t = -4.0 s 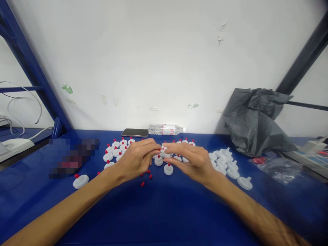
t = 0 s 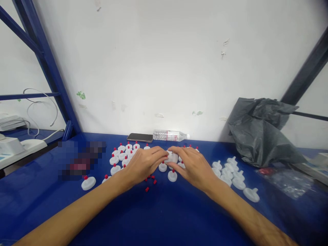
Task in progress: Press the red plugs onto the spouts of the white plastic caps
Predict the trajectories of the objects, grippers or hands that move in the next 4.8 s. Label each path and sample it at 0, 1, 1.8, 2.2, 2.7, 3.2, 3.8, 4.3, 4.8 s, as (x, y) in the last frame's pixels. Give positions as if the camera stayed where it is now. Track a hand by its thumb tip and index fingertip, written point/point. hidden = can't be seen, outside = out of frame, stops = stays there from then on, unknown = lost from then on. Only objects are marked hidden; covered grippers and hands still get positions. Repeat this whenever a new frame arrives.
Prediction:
white plastic spout cap: (172, 157) (176, 165) (172, 163) (178, 150) (208, 143) (204, 155) (202, 157) stops
white plastic spout cap: hidden hidden hidden hidden hidden hidden hidden (223, 146) (177, 154)
small red plug: hidden hidden hidden (173, 148) (204, 141) (204, 150) stops
left hand: (165, 158)/(168, 158) (170, 169)/(169, 174) (162, 159)/(162, 167) (163, 155)/(164, 157) (155, 168)/(151, 170) (154, 165)/(153, 168) (158, 162)/(157, 166) (160, 160)/(161, 162) (168, 158)/(170, 157)
right hand: (168, 164)/(169, 152) (172, 168)/(168, 168) (173, 169)/(166, 155) (178, 152)/(172, 145) (205, 140)/(202, 139) (201, 150)/(204, 151) (226, 144)/(230, 148) (222, 146)/(222, 145) (177, 159)/(171, 143)

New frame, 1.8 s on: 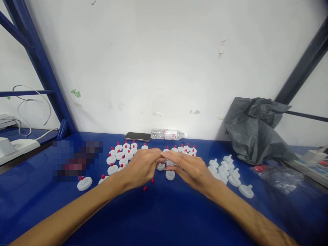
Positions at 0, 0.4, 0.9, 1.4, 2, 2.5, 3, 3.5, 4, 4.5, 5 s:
white plastic spout cap: (170, 162) (176, 150) (206, 142) (201, 153) (199, 155) stops
white plastic spout cap: hidden hidden hidden hidden hidden (219, 145) (175, 153) (172, 155) (170, 158) (177, 150) (181, 172)
small red plug: hidden (171, 147) (201, 139) (201, 149) stops
small red plug: hidden hidden hidden hidden hidden hidden hidden (166, 154) (165, 152) (171, 148) (179, 168)
left hand: (160, 158)/(160, 166) (161, 155)/(162, 156) (153, 167)/(149, 169) (152, 164)/(151, 167) (156, 161)/(154, 165) (158, 159)/(159, 161) (166, 157)/(168, 156) (164, 155)/(166, 153) (161, 155)/(163, 160) (168, 160)/(167, 159) (165, 168)/(168, 164)
right hand: (171, 168)/(164, 154) (176, 151)/(170, 144) (202, 139)/(199, 138) (199, 149)/(201, 150) (222, 143)/(227, 146) (218, 145)/(218, 144) (175, 158)/(169, 142) (170, 162)/(165, 146) (170, 164)/(165, 152) (176, 152)/(170, 147) (177, 169)/(180, 171)

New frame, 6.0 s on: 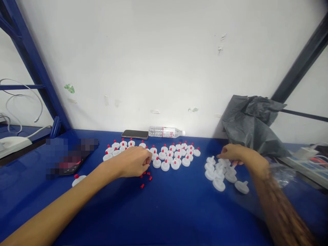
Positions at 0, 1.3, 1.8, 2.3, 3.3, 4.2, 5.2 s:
white plastic spout cap: (224, 162) (177, 157) (171, 157) (172, 159) (170, 159) (187, 143) hidden
small red plug: hidden hidden hidden hidden (164, 157) (182, 143) hidden
left hand: (143, 164)/(144, 168) (156, 157)/(158, 156) (162, 159)/(166, 156) (163, 160)/(168, 158) (160, 157)/(163, 160) (136, 162)/(140, 167) (143, 158)/(143, 162)
right hand: (217, 156)/(223, 159) (173, 163)/(171, 157) (169, 164)/(165, 149) (168, 165)/(166, 150) (168, 167)/(164, 156) (184, 145)/(182, 143) (205, 151)/(212, 153)

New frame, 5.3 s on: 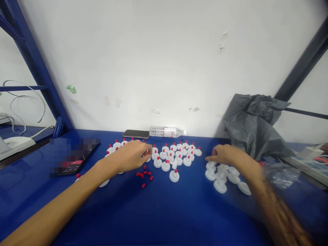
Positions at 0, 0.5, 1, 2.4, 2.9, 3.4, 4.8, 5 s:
white plastic spout cap: (212, 161) (200, 139) (173, 155) (178, 152) (179, 157) (181, 157) (191, 169) (190, 180)
small red plug: hidden hidden (167, 154) (173, 150) (176, 154) (176, 155) hidden (192, 173)
left hand: (148, 155)/(147, 159) (160, 154)/(162, 154) (163, 156)/(167, 154) (165, 155)/(167, 155) unknown
right hand: (207, 157)/(215, 158) (199, 139)/(198, 136) (170, 160)/(169, 150) (175, 152)/(172, 148) (173, 156)/(172, 158) (174, 158)/(176, 160) (180, 161)/(187, 166) (181, 159)/(187, 163)

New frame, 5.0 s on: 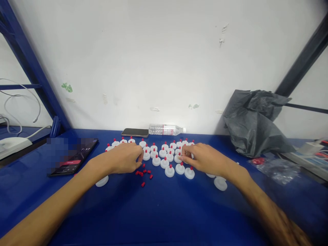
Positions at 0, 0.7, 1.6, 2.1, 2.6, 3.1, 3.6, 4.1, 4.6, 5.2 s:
white plastic spout cap: hidden (222, 160) (195, 155) (191, 165) (189, 157) (179, 157) (178, 158) (177, 158) (178, 156) (174, 156)
left hand: (135, 161)/(136, 165) (148, 149)/(152, 150) (153, 154)/(162, 150) (153, 155)/(162, 153) (157, 156)/(165, 154) (159, 158)/(168, 154) (159, 157)/(170, 152) (153, 156)/(168, 153) (163, 157)/(171, 152) (162, 155)/(165, 162)
right hand: (181, 157)/(186, 161) (219, 157)/(217, 159) (191, 150)/(185, 151) (192, 168)/(188, 159) (189, 157)/(189, 157) (180, 163)/(177, 155) (179, 164)/(177, 155) (179, 165)/(175, 152) (180, 163)/(176, 148) (177, 164)/(168, 147)

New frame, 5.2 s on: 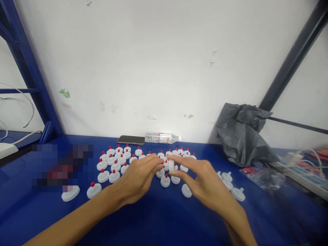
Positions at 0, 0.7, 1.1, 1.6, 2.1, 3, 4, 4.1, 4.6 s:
white plastic spout cap: (171, 165) (185, 182) (184, 176) (184, 176) (184, 176) hidden hidden hidden hidden
white plastic spout cap: (214, 195) (214, 195) (214, 195) (205, 198) (193, 196) (173, 182) (168, 168) (167, 168) (165, 167)
small red plug: (165, 164) (187, 177) (185, 171) (185, 171) (185, 171) hidden hidden hidden hidden
left hand: (159, 165)/(162, 172) (152, 174)/(145, 180) (153, 176)/(149, 179) (136, 161)/(133, 168) (139, 173)/(134, 176) (164, 170)/(165, 172) (159, 162)/(162, 172) (159, 162)/(159, 174) (160, 167)/(155, 181)
right hand: (174, 174)/(165, 157) (187, 185)/(187, 196) (219, 179)/(217, 181) (213, 202)/(207, 198) (197, 206)/(193, 192) (172, 185)/(170, 178) (166, 174)/(159, 160) (167, 175)/(159, 160) (175, 177)/(159, 162)

